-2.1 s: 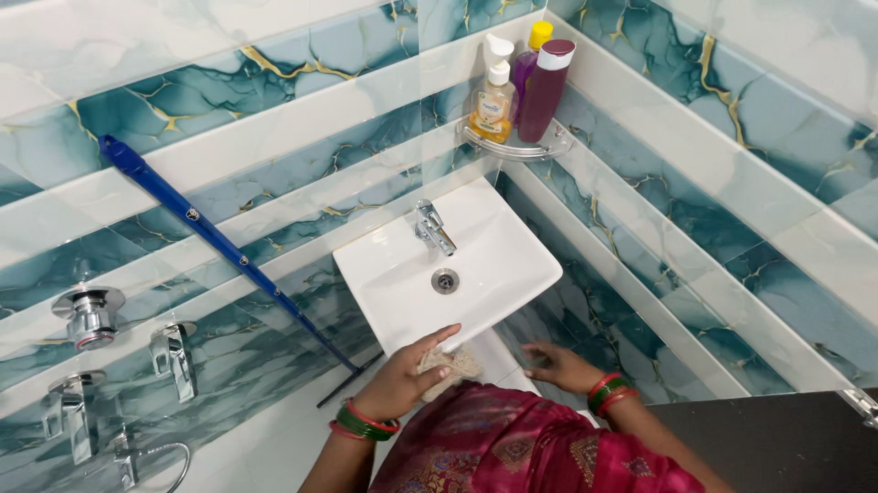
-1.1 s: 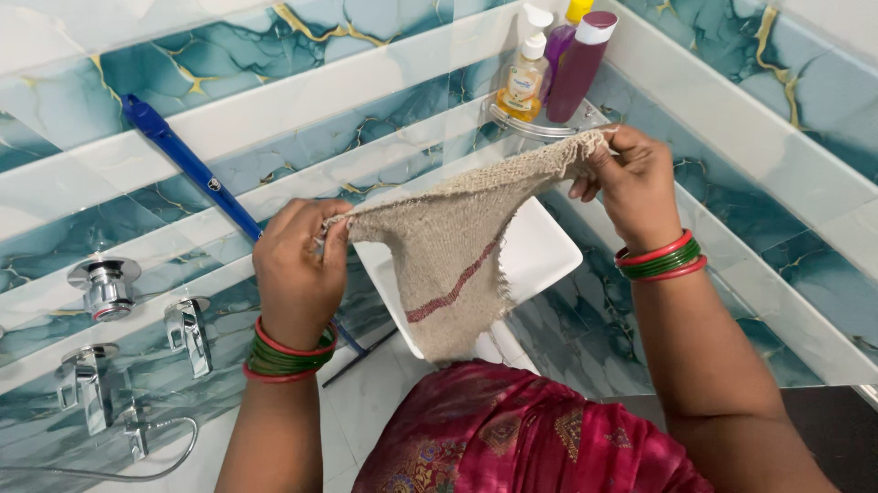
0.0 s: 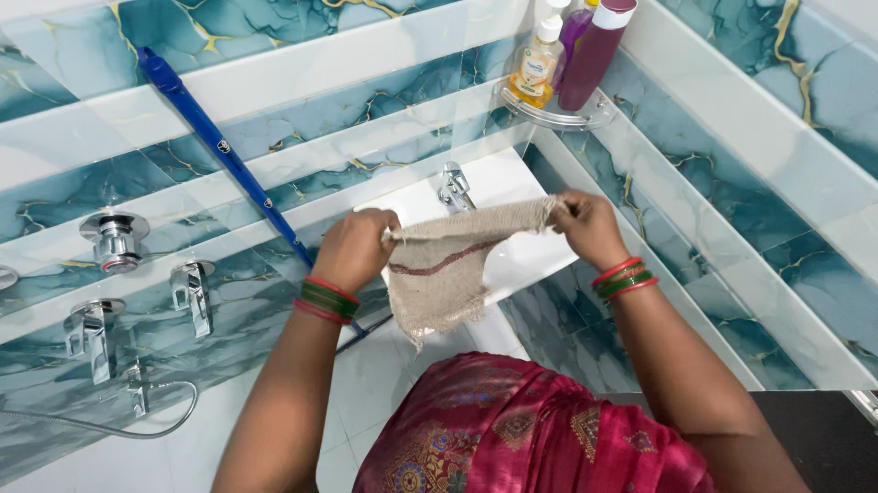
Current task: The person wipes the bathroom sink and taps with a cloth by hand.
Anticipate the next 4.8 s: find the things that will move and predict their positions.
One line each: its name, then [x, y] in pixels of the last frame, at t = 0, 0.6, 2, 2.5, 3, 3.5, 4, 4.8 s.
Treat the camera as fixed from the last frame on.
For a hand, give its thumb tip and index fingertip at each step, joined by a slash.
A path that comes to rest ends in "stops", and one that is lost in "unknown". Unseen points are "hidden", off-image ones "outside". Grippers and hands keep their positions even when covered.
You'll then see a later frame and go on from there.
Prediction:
beige woven cloth with red stripe: [446, 263] [454, 301] [481, 307] [511, 271] [484, 313] [485, 297] [481, 295] [478, 300]
left hand: [390, 241]/[392, 232] [465, 327]/[446, 282] [448, 319]/[445, 313] [465, 272]/[464, 267] [459, 308]/[444, 286] [486, 321]/[466, 306] [487, 318]/[464, 304] [470, 326]/[458, 304]
right hand: [552, 207]/[547, 210] [459, 303]/[457, 286] [517, 296]/[512, 284] [558, 242]/[542, 238] [502, 287]/[493, 261] [499, 317]/[490, 288] stops

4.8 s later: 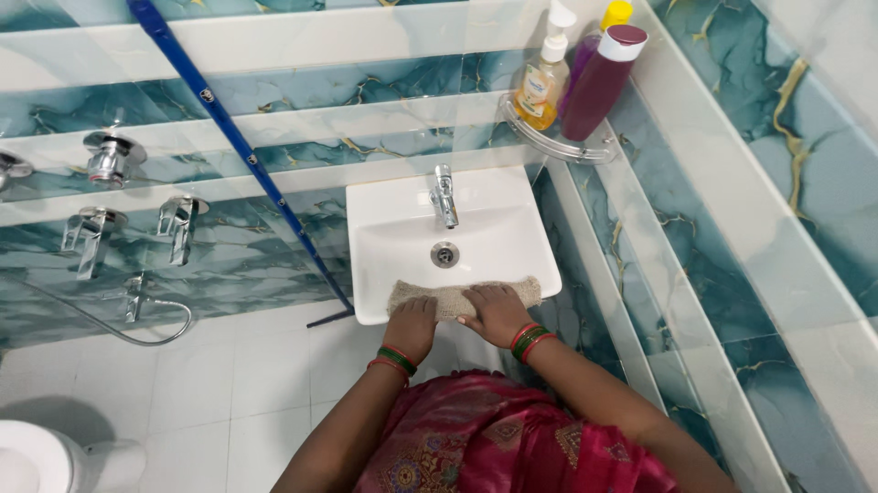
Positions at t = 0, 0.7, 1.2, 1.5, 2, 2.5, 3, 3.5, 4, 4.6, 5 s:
beige woven cloth with red stripe: [453, 300] [377, 281] [380, 228] [379, 213] [385, 205] [393, 210] [392, 211] [397, 204] [426, 203] [393, 196] [395, 204]
left hand: [437, 322]/[433, 298] [389, 317]/[368, 288] [404, 268]/[371, 234] [392, 246]/[372, 211] [394, 240]/[389, 203] [390, 240]/[394, 196] [385, 239]/[403, 187] [400, 218]/[407, 184] [412, 206]/[399, 177] [393, 243]/[382, 193] [408, 260]/[399, 219]
right hand: [460, 320]/[465, 291] [391, 323]/[391, 290] [396, 260]/[387, 225] [394, 249]/[391, 210] [394, 242]/[402, 206] [398, 238]/[401, 202] [395, 264]/[385, 224] [396, 266]/[395, 223] [402, 257]/[417, 213] [422, 212]/[418, 182] [432, 214]/[425, 178]

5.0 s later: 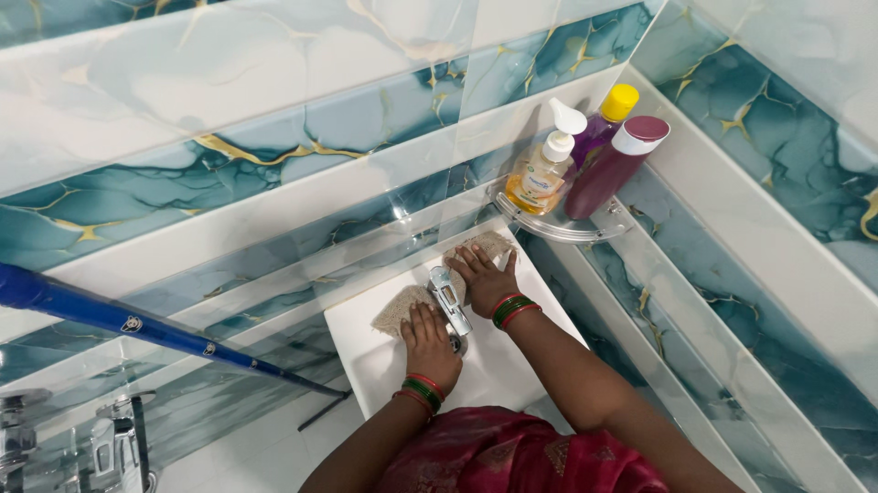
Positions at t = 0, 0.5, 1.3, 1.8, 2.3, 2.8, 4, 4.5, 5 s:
beige woven cloth with red stripe: [423, 299] [488, 264] [537, 305] [499, 368] [488, 406] [536, 379] [502, 332] [476, 335] [445, 364]
left hand: [454, 354]/[430, 312] [469, 310]/[470, 266] [509, 345]/[517, 318] [482, 385]/[472, 381] [478, 430]/[472, 423] [518, 391]/[527, 367] [517, 363]/[478, 340] [498, 374]/[463, 347] [489, 401]/[446, 376]
right hand: [470, 299]/[448, 261] [527, 285]/[512, 243] [540, 360]/[544, 321] [510, 383]/[530, 376] [494, 425]/[510, 418] [555, 378]/[556, 362] [532, 342]/[520, 305] [504, 353]/[493, 304] [477, 377]/[444, 346]

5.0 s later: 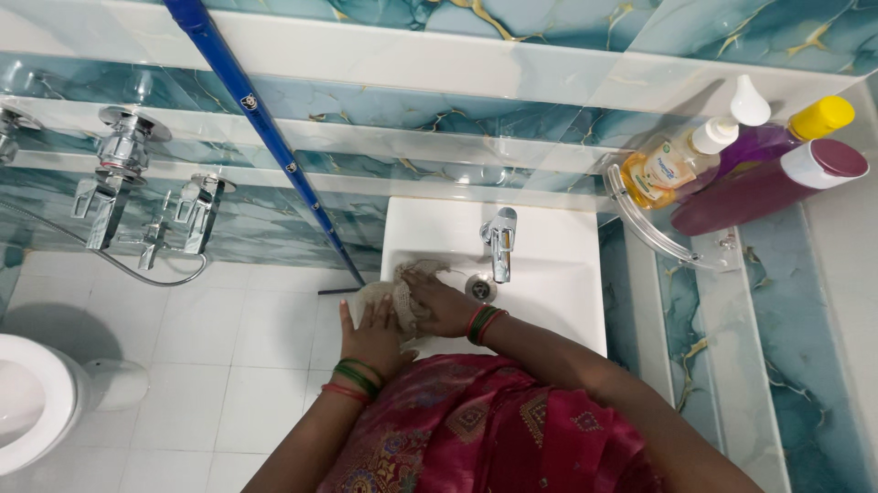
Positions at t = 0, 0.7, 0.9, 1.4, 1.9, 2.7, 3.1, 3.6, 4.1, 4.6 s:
beige woven cloth with red stripe: [398, 299] [457, 299] [468, 315] [481, 358] [453, 362] [368, 328] [372, 250] [383, 223] [486, 245] [524, 241]
left hand: [413, 352]/[392, 309] [456, 350]/[434, 305] [463, 342]/[433, 336] [460, 378]/[457, 344] [423, 382]/[427, 351] [363, 347]/[361, 345] [376, 254]/[361, 228] [421, 256]/[417, 217] [449, 301]/[459, 273] [461, 315]/[470, 276]
right hand: [419, 327]/[410, 283] [480, 312]/[482, 283] [486, 335]/[499, 310] [497, 372]/[515, 357] [467, 384]/[480, 342] [383, 343]/[368, 310] [370, 237]/[352, 203] [428, 254]/[413, 221] [495, 268]/[493, 231] [555, 245]/[576, 220]

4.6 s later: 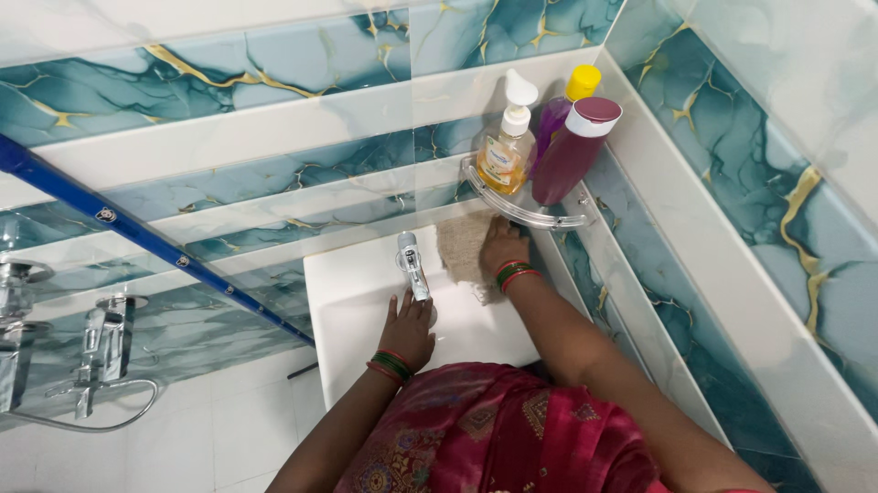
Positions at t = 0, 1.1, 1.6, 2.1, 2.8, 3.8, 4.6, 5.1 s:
beige woven cloth with red stripe: [465, 251] [518, 306] [475, 374] outside outside [420, 427] [371, 277] [360, 252]
left hand: [433, 337]/[427, 298] [457, 372]/[457, 338] [433, 430]/[436, 385] outside outside [371, 461]/[362, 447] [335, 313]/[328, 274] [370, 268]/[356, 239]
right hand: [492, 243]/[500, 216] [531, 331]/[539, 333] [472, 399]/[479, 397] outside outside [457, 404]/[458, 397] [425, 299]/[418, 270] [361, 253]/[378, 234]

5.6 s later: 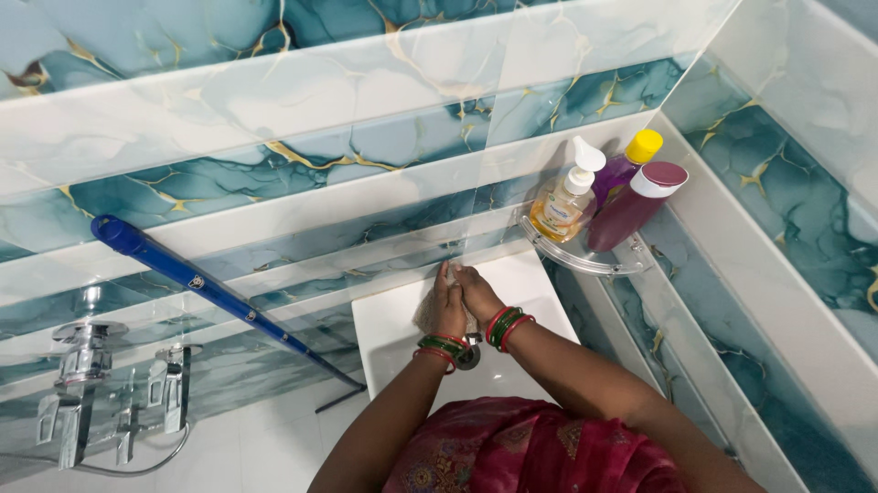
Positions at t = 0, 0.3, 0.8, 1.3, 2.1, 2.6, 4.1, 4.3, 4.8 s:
beige woven cloth with red stripe: [451, 279] [440, 290] [438, 299] [447, 292] [433, 304] [425, 296] [435, 294] [430, 301] [437, 296]
left hand: [456, 286]/[446, 263] [449, 305]/[429, 280] [440, 313]/[430, 288] [446, 299]/[439, 284] [436, 317]/[424, 286] [428, 305]/[426, 294] [438, 307]/[429, 285] stops
right hand: [459, 271]/[450, 273] [451, 297]/[447, 276] [442, 304]/[441, 288] [449, 292]/[436, 298] [439, 312]/[446, 300] [425, 302]/[424, 287] [439, 308]/[438, 290] [442, 305]/[434, 295] [448, 306]/[443, 291]

